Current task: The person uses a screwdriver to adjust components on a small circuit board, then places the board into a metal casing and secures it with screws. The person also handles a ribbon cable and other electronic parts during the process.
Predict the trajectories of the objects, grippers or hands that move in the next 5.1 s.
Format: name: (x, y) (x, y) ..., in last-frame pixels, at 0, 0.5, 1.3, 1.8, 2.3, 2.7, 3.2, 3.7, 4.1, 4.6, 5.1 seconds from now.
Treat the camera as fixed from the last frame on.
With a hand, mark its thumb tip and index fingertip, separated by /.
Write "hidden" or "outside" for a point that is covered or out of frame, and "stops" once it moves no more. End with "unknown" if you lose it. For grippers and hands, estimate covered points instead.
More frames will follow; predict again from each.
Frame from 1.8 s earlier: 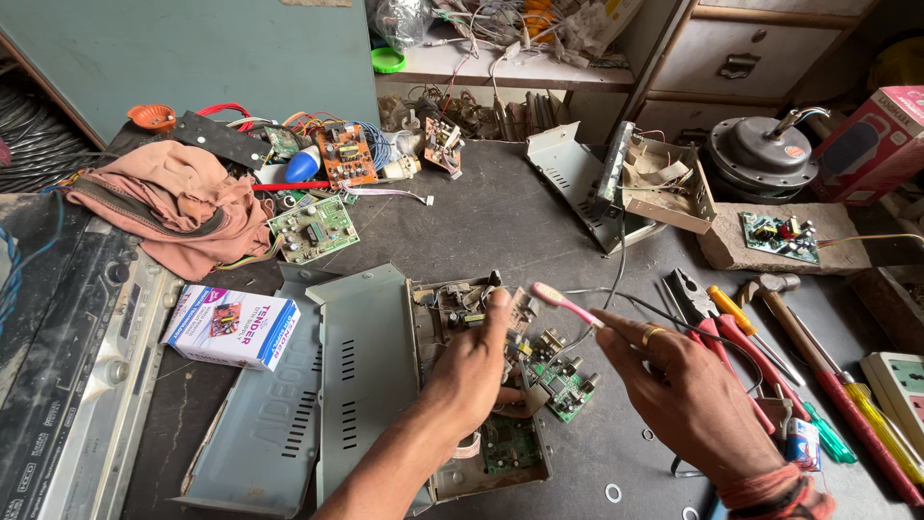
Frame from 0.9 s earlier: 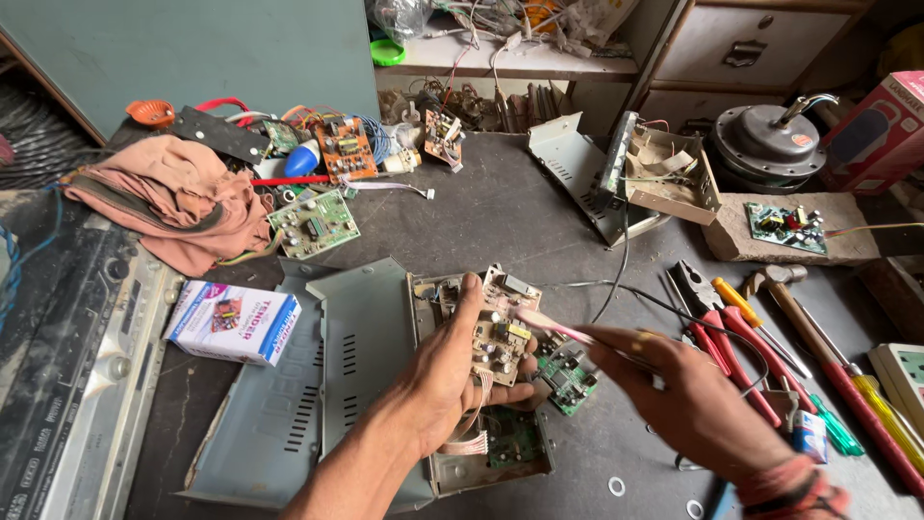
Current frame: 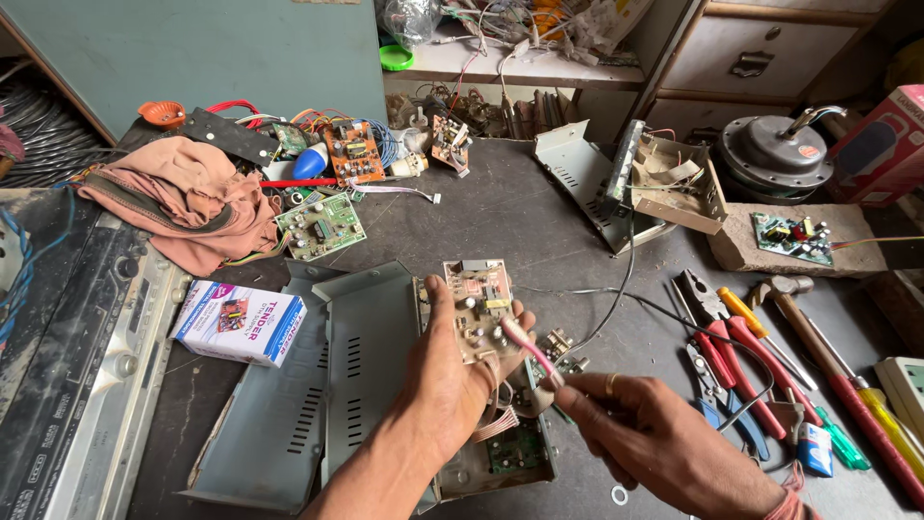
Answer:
brown circuit board with ribbon cable: (481, 309) (468, 302) (483, 306) (482, 314) (470, 309) (455, 304) (462, 307) (465, 307) (497, 323) (474, 321) (512, 314)
pink and white toothbrush: (553, 376) (545, 376) (524, 380) (515, 383) (505, 390) (505, 398) (521, 391) (538, 377) (553, 368) (531, 394) (635, 298)
left hand: (432, 280)/(502, 290) (411, 284)/(472, 279) (435, 290)/(486, 291) (453, 292)/(458, 287) (435, 294)/(471, 296) (404, 286)/(458, 282) (410, 286)/(484, 292) (417, 281)/(483, 284) (454, 284)/(482, 301) (433, 298)/(478, 306) (480, 296)/(521, 324)
right hand: (569, 405)/(562, 409) (544, 407)/(538, 397) (535, 418)/(532, 403) (520, 393)/(502, 431) (520, 435)/(519, 433) (515, 434)/(514, 422) (539, 413)/(538, 406) (539, 393)/(539, 370) (566, 389)/(557, 362) (533, 412)/(542, 433) (623, 331)/(608, 350)

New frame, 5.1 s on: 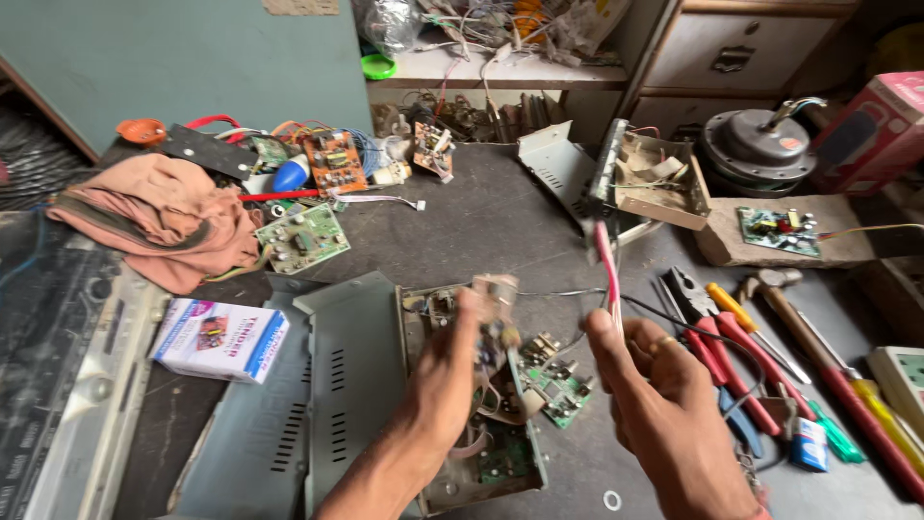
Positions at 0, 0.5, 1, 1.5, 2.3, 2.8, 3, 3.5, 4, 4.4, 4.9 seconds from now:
brown circuit board with ribbon cable: (492, 321) (565, 349) (554, 266) (532, 339) (448, 330) (442, 322) (447, 325) (454, 334) (448, 331) (444, 326) (436, 317)
pink and white toothbrush: (614, 300) (635, 304) (630, 272) (614, 294) (564, 353) (541, 365) (546, 364) (556, 362) (557, 359) (577, 348) (515, 372)
left hand: (457, 304)/(503, 330) (577, 387)/(550, 309) (478, 296)/(468, 260) (547, 392)/(529, 287) (414, 291)/(473, 332) (406, 287)/(478, 327) (411, 288)/(476, 328) (422, 298)/(472, 343) (418, 294)/(474, 341) (411, 290)/(465, 327) (399, 289)/(463, 313)
right hand: (602, 334)/(590, 354) (604, 333)/(592, 343) (595, 270)/(602, 277) (581, 313)/(563, 323) (581, 361)/(585, 367) (558, 368)/(561, 369) (557, 360)/(564, 365) (568, 361)/(577, 372) (579, 366)/(590, 367) (590, 362)/(599, 359) (539, 380)/(546, 378)

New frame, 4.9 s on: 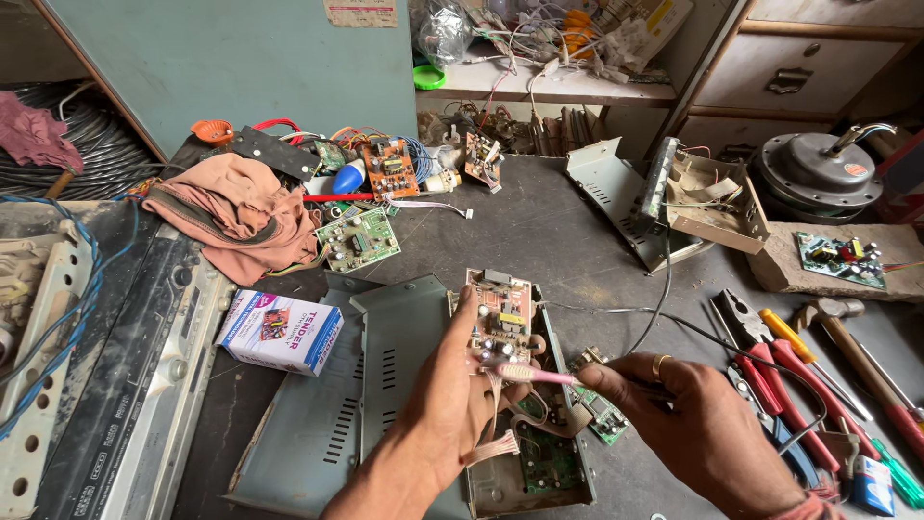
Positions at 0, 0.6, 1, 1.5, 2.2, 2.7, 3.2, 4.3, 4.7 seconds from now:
brown circuit board with ribbon cable: (500, 322) (497, 316) (483, 312) (486, 315) (490, 322) (500, 326) stops
pink and white toothbrush: (577, 381) (597, 390) (589, 400) stops
green-handled screwdriver: (892, 468) (892, 468) (892, 468) (783, 418) (617, 343) (585, 337) (586, 343) (583, 349) (580, 356)
left hand: (467, 292)/(524, 320) (463, 290)/(509, 299) (444, 284)/(500, 295) (448, 280)/(513, 304) (454, 286)/(515, 322) (466, 288)/(530, 331) (464, 288)/(529, 334) (468, 296)/(530, 345) (471, 295)/(532, 340)
right hand: (598, 391)/(602, 391) (606, 401)/(600, 397) (645, 398)/(632, 383) unknown

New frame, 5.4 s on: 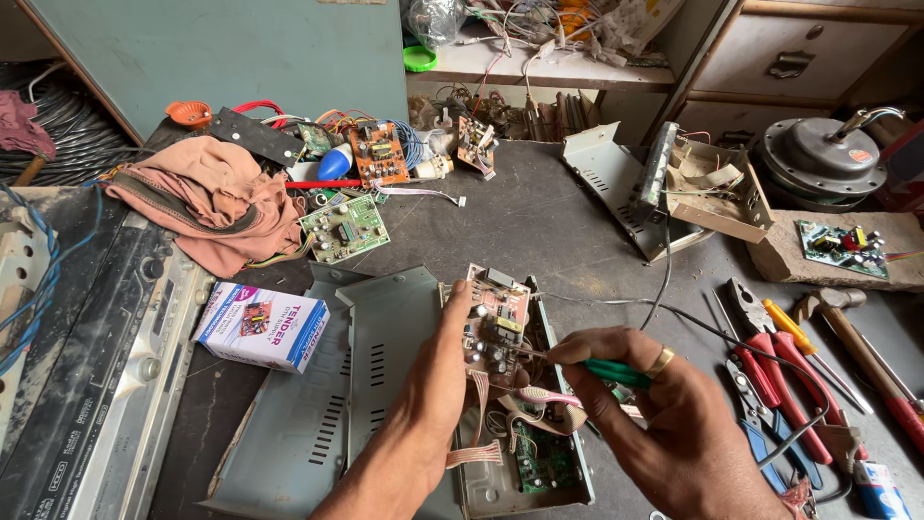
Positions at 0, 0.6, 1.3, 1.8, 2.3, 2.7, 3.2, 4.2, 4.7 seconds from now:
green-handled screwdriver: (573, 361) (583, 362) (582, 368) (583, 366) (591, 378) (589, 366) (597, 373) (592, 359) (612, 351)
left hand: (457, 288)/(469, 320) (459, 288)/(511, 327) (467, 283)/(525, 339) (465, 279)/(524, 329) (468, 283)/(529, 343) (470, 285)/(527, 333) (472, 285)/(532, 338) (467, 284)/(517, 326) (468, 284)/(509, 325)
right hand: (581, 393)/(567, 363) (581, 392)/(569, 369) (578, 401)/(567, 377) (583, 391)/(574, 376) (576, 403)/(569, 386) (579, 400)/(571, 384) (575, 394)/(569, 382) (582, 393)/(576, 378) (601, 383)/(596, 367)

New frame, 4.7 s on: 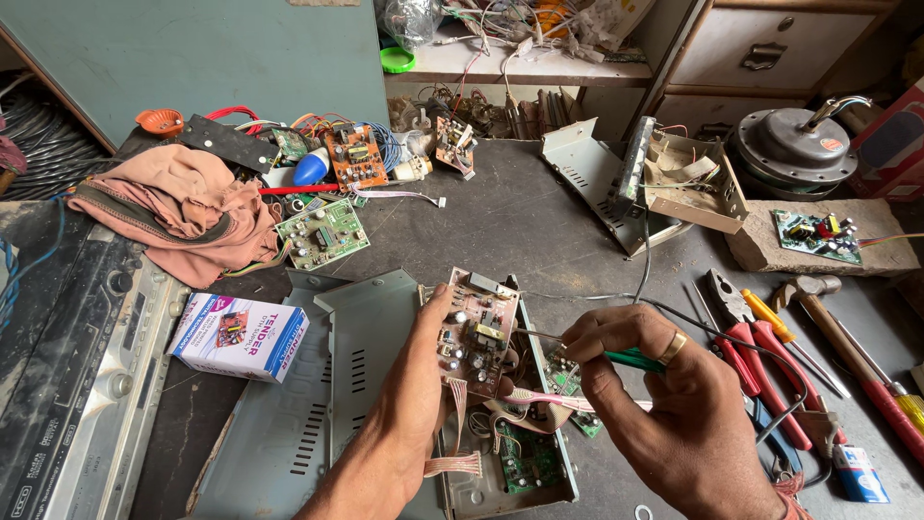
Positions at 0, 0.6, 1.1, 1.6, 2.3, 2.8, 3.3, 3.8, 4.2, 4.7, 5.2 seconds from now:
brown circuit board with ribbon cable: (478, 329) (480, 336) (482, 336) (501, 349) (479, 333) (473, 332) (486, 339) (475, 332) stops
green-handled screwdriver: (589, 348) (586, 351) (588, 354) (614, 349) (616, 336) (564, 363) (575, 372) (557, 377) (553, 387) hidden hidden
left hand: (443, 285)/(488, 325) (449, 283)/(517, 330) (448, 289)/(491, 330) (476, 388)/(469, 307) (441, 294)/(485, 325) (438, 291)/(512, 340) (444, 296)/(506, 341) (439, 294)/(503, 343) (436, 294)/(502, 346) (431, 295)/(456, 322) (430, 295)/(457, 321)
right hand: (579, 380)/(574, 364) (573, 375)/(569, 369) (577, 379)/(574, 372) (604, 360)/(599, 348) (632, 323)/(641, 298) (566, 368)/(570, 345) (552, 374)/(567, 356) (540, 383)/(550, 362) (521, 397)/(530, 376) (511, 410)/(506, 378) (539, 405)/(512, 375)

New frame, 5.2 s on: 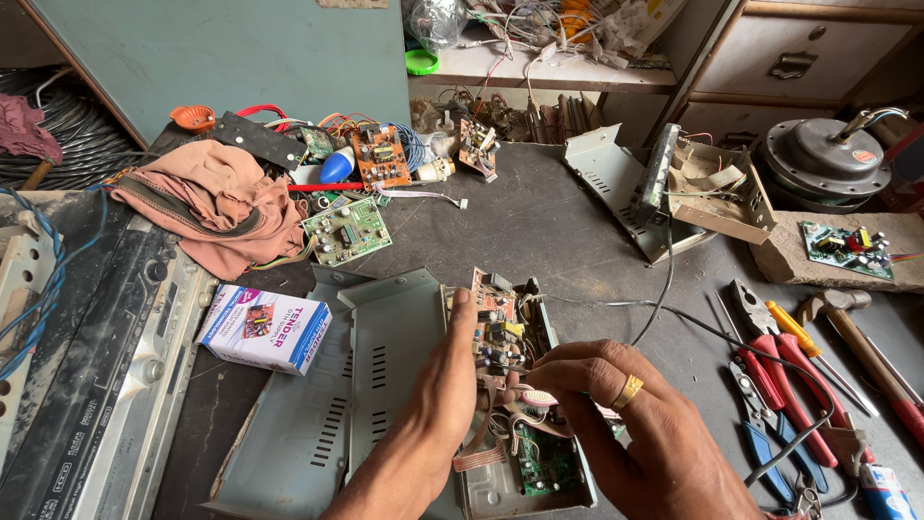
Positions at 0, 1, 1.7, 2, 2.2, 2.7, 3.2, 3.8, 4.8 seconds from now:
brown circuit board with ribbon cable: (498, 328) (493, 330) (497, 325) (503, 327) (503, 331) (482, 331) (491, 334) (479, 335) (489, 331)
pink and white toothbrush: (554, 400) (554, 400) (554, 400) (554, 400) (554, 400) (554, 400) (595, 381) (613, 361) (578, 380)
green-handled screwdriver: hidden (572, 367) (575, 360) (581, 368) (580, 370) (700, 393) (647, 470) stops
left hand: (457, 294)/(480, 321) (456, 292)/(528, 325) (456, 292)/(531, 328) (461, 292)/(529, 336) (464, 292)/(531, 332) (455, 285)/(510, 324) (452, 294)/(517, 327) (447, 296)/(509, 328) (453, 292)/(506, 331)
right hand: (565, 406)/(540, 375) (588, 377)/(573, 354) (602, 356)/(586, 339) (597, 375)/(580, 356) (604, 369)/(587, 349) (652, 403)/(652, 394) (613, 416)/(621, 381) (629, 389)/(626, 365) (606, 404)/(587, 383)

